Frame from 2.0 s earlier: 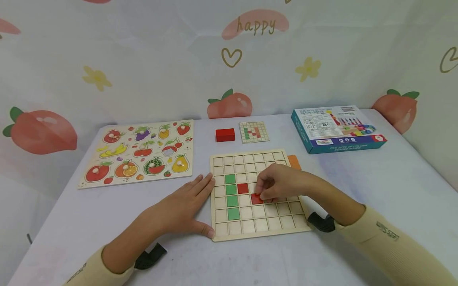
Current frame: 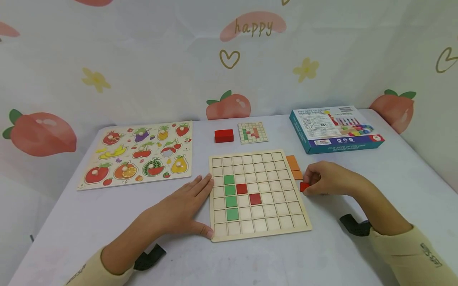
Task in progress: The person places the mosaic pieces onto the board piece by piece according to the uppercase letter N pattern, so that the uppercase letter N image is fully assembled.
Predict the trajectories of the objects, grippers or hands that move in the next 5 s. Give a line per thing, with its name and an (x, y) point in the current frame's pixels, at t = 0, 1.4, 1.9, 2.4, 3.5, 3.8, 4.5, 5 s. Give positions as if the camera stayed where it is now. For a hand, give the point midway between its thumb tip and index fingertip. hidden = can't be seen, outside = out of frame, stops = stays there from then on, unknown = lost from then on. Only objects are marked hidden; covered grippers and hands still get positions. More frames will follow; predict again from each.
red square tile: (305, 188) (292, 190) (275, 203) (270, 210) stops
right hand: (304, 191) (291, 189) (275, 203) (270, 210) (296, 175) (298, 179) (304, 181) (294, 181)

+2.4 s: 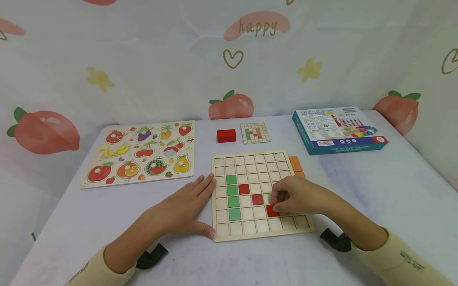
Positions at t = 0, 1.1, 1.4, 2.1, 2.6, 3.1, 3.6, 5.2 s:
orange square tile: (300, 175) (300, 176) (301, 177) (306, 182) (296, 183) (284, 188) (273, 196) (269, 198)
right hand: (272, 210) (299, 176) (300, 180) (306, 182) (296, 182) (285, 187) (274, 194) (293, 170)

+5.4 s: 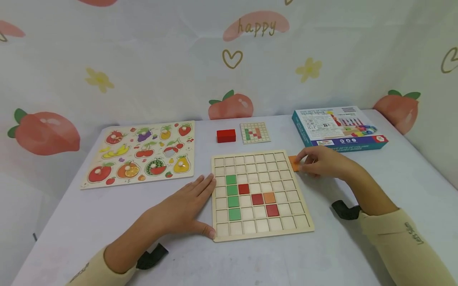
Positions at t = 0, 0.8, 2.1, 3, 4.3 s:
orange square tile: (296, 167) (301, 172) (284, 177) (269, 186) (267, 187)
right hand: (296, 168) (300, 172) (285, 176) (270, 184) (293, 164)

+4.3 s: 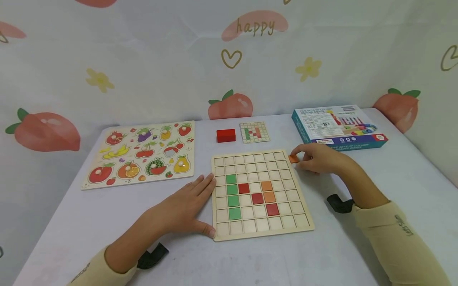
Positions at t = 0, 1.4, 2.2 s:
orange square tile: (293, 159) (295, 167) (268, 174)
right hand: (293, 163) (295, 166) (268, 173)

